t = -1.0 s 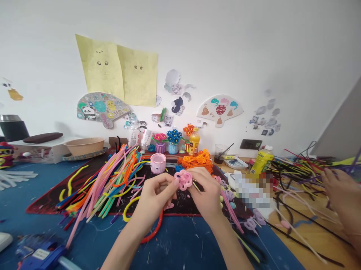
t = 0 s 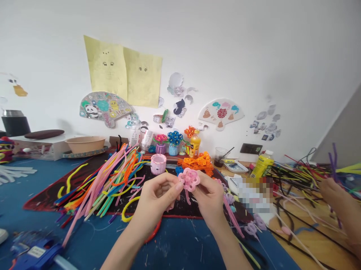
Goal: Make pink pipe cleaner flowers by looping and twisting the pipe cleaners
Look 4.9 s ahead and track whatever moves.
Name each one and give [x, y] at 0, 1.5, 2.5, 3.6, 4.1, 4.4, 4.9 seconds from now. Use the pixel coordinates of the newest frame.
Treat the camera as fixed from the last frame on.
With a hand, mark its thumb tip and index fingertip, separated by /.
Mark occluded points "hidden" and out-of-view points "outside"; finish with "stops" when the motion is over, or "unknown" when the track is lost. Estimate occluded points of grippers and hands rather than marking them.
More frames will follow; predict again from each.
pink pipe cleaner flower: [190, 179] [191, 187] [190, 196] [181, 177] [177, 189] [178, 183] [181, 179]
left hand: [184, 185]/[181, 190] [193, 201]/[188, 185] [194, 202]/[189, 192] [174, 182]/[175, 181] [171, 184]/[175, 188] [173, 183]/[173, 188] [174, 185]/[177, 186]
right hand: [186, 182]/[181, 185] [186, 188]/[183, 198] [182, 195]/[186, 208] [182, 180]/[182, 187] [177, 191]/[184, 199] [180, 186]/[180, 189] [182, 184]/[180, 185]

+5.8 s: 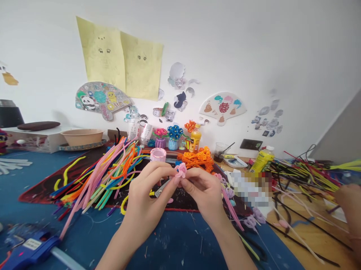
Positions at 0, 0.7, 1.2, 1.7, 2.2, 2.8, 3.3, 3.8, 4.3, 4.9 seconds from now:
pink pipe cleaner flower: [181, 171] [185, 182] [180, 180] [180, 176] [187, 177] [193, 179] [188, 177] [182, 176] [182, 184] [190, 179]
left hand: [176, 178]/[180, 179] [183, 182]/[182, 189] [179, 179]/[176, 187] [176, 179]/[179, 183] [180, 185]/[187, 185] [171, 180]/[175, 172] [179, 185]/[184, 183] [177, 181]/[179, 185] [180, 186]/[181, 192] [183, 189]/[179, 170]
right hand: [180, 181]/[180, 181] [182, 181]/[183, 183] [181, 180]/[181, 177] [177, 183]/[173, 183] [182, 182]/[180, 179] [183, 183]/[185, 183] [187, 181]/[181, 186] [184, 177]/[184, 193] [184, 183]/[189, 200] [188, 178]/[185, 186]

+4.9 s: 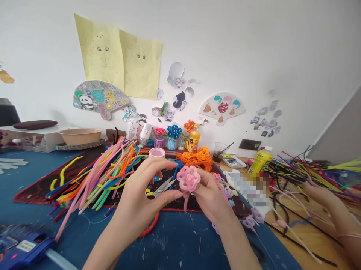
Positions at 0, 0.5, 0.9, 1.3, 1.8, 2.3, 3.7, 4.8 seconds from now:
pink pipe cleaner flower: [188, 179] [177, 173] [180, 174] [179, 174] [182, 173] [181, 174] [174, 176] [172, 176]
left hand: [181, 190]/[178, 170] [175, 182]/[173, 167] [178, 185]/[178, 166] [175, 182]/[176, 168] [176, 181]/[179, 168] [178, 181]/[179, 169] [172, 175]/[172, 174] [175, 175]/[172, 179]
right hand: [186, 178]/[184, 186] [186, 179]/[181, 161] [181, 183]/[181, 164] [180, 185]/[183, 168] [182, 180]/[184, 161] [183, 179]/[183, 168] [178, 175]/[176, 168] [178, 178]/[175, 180]

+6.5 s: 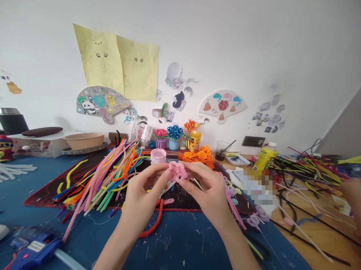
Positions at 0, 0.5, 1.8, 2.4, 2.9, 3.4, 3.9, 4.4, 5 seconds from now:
pink pipe cleaner flower: [177, 172] [177, 174] [179, 174] [179, 174] [179, 172] [176, 179] [178, 181] [181, 183] [180, 189]
left hand: [172, 173]/[173, 169] [170, 174]/[172, 170] [175, 175]/[176, 172] [173, 174]/[174, 172] [169, 172]/[172, 168] [173, 181]/[176, 181] [171, 180]/[172, 189] [174, 182]/[175, 193] [174, 186]/[181, 187]
right hand: [180, 180]/[178, 165] [180, 179]/[176, 167] [181, 171]/[179, 173] [183, 173]/[178, 171] [180, 179]/[177, 164] [180, 188]/[173, 171] [171, 189]/[171, 178] [169, 196]/[171, 178] [170, 202]/[171, 182]

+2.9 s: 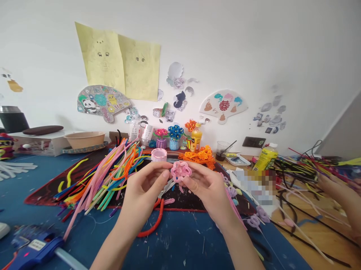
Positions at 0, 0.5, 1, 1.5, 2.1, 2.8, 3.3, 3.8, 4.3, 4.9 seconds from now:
pink pipe cleaner flower: [180, 172] [178, 179] [180, 180] [183, 183] [182, 188] [181, 182] [181, 180] [181, 182] [181, 186] [176, 182]
left hand: [171, 172]/[174, 168] [174, 180]/[177, 181] [173, 180]/[174, 189] [176, 182]/[177, 192] [176, 185]/[183, 187] [175, 183]/[181, 183] [177, 181]/[180, 182] [178, 182]/[181, 186] [174, 181]/[181, 190] [174, 179]/[178, 181]
right hand: [182, 178]/[179, 164] [183, 188]/[175, 170] [173, 189]/[173, 177] [171, 195]/[173, 177] [173, 202]/[173, 181] [184, 189]/[186, 186] [184, 189]/[182, 188] [188, 186]/[182, 192] [187, 188]/[184, 188] [187, 194]/[186, 187]

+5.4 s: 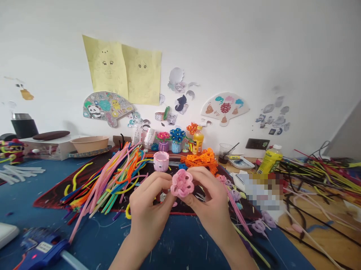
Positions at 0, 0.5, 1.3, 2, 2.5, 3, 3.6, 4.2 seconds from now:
pink pipe cleaner flower: [182, 184] [186, 265] [195, 208] [194, 171] [196, 170] [191, 169] stops
left hand: [177, 186]/[176, 197] [180, 189]/[184, 188] [186, 202]/[185, 207] [197, 173]/[195, 179] [193, 179]/[192, 171] [187, 175]/[192, 175] [183, 170]/[187, 171] [182, 168]/[186, 172]
right hand: [174, 193]/[178, 183] [185, 181]/[180, 182] [188, 179]/[180, 175] [190, 176]/[190, 181] [193, 176]/[189, 177] [191, 176]/[185, 174] [188, 179]/[185, 175] [189, 179]/[185, 175]

